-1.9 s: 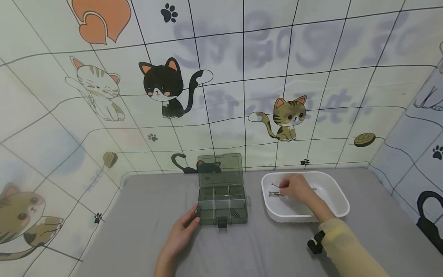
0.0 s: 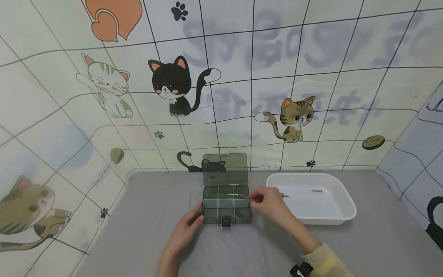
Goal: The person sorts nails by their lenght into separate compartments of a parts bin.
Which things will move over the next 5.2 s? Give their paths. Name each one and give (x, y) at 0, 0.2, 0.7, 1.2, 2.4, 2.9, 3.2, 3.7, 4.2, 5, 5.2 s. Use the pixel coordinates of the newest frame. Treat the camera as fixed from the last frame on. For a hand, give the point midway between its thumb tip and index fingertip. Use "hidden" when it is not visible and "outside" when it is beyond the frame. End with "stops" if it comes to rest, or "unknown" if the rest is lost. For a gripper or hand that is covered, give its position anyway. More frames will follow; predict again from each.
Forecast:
long silver nail: (244, 197) (241, 197) (241, 199) (239, 212) hidden hidden hidden hidden hidden hidden hidden
short silver nail: hidden hidden hidden hidden hidden hidden hidden (279, 194) (277, 193) (273, 188) (268, 189)
right hand: (254, 202) (252, 203) (250, 205) (260, 194) (282, 190) (283, 195) (283, 197) (282, 198) (280, 195) (279, 191) (274, 192)

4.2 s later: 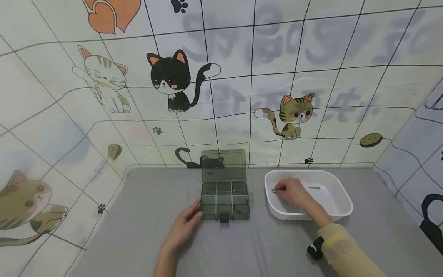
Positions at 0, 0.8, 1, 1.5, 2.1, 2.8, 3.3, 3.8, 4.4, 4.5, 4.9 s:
short silver nail: (276, 190) (271, 184) (266, 186) (251, 193) (231, 201) (225, 197) (227, 209) stops
right hand: (279, 192) (277, 188) (272, 189) (257, 195) (235, 203) (229, 199) (236, 200) (267, 191) (290, 189) (291, 189) (286, 191)

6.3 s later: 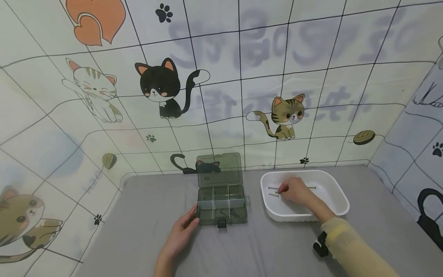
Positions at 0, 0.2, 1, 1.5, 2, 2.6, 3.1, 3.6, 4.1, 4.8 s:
short silver nail: (278, 192) (277, 189) (271, 187) (255, 191) (235, 199) (221, 205) (221, 202) (222, 213) hidden hidden
right hand: (284, 196) (282, 193) (276, 189) (261, 195) (242, 204) (227, 207) (225, 205) (231, 204) (260, 188) (276, 191)

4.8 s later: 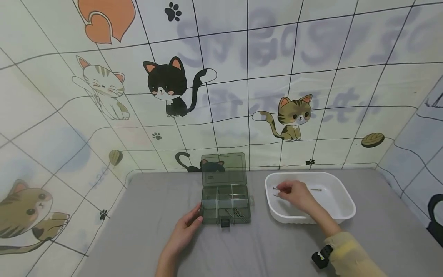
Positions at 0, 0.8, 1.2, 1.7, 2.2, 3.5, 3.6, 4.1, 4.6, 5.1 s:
short silver nail: (278, 196) (278, 196) (278, 196) (278, 196) (279, 195) (248, 193) (246, 193) (233, 199) (225, 201) (225, 212)
right hand: (280, 193) (282, 198) (282, 199) (281, 198) (281, 196) (253, 195) (251, 196) (238, 201) (230, 202) (234, 200)

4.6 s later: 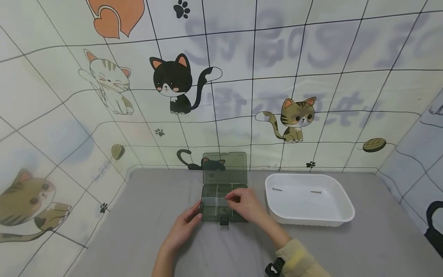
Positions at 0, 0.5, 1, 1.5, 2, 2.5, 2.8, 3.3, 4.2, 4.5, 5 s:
short silver nail: (226, 199) (225, 211) hidden hidden hidden hidden hidden hidden hidden hidden hidden
short silver nail: (316, 192) (316, 192) (316, 192) (316, 192) (316, 192) (317, 192) (319, 192) (320, 194) (314, 195) (308, 194) (296, 191)
right hand: (230, 201) (234, 199) (260, 192) (294, 188) (315, 191) (322, 192) (325, 194) (326, 196) (319, 198) (312, 197) (299, 194)

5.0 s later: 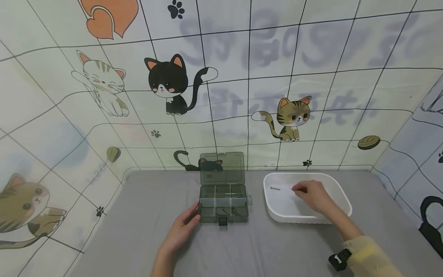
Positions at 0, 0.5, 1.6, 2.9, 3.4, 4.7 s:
short silver nail: (293, 190) (278, 191) (256, 195) (223, 202) (223, 211) hidden
right hand: (296, 192) (282, 194) (260, 197) (226, 204) (231, 199) (279, 185)

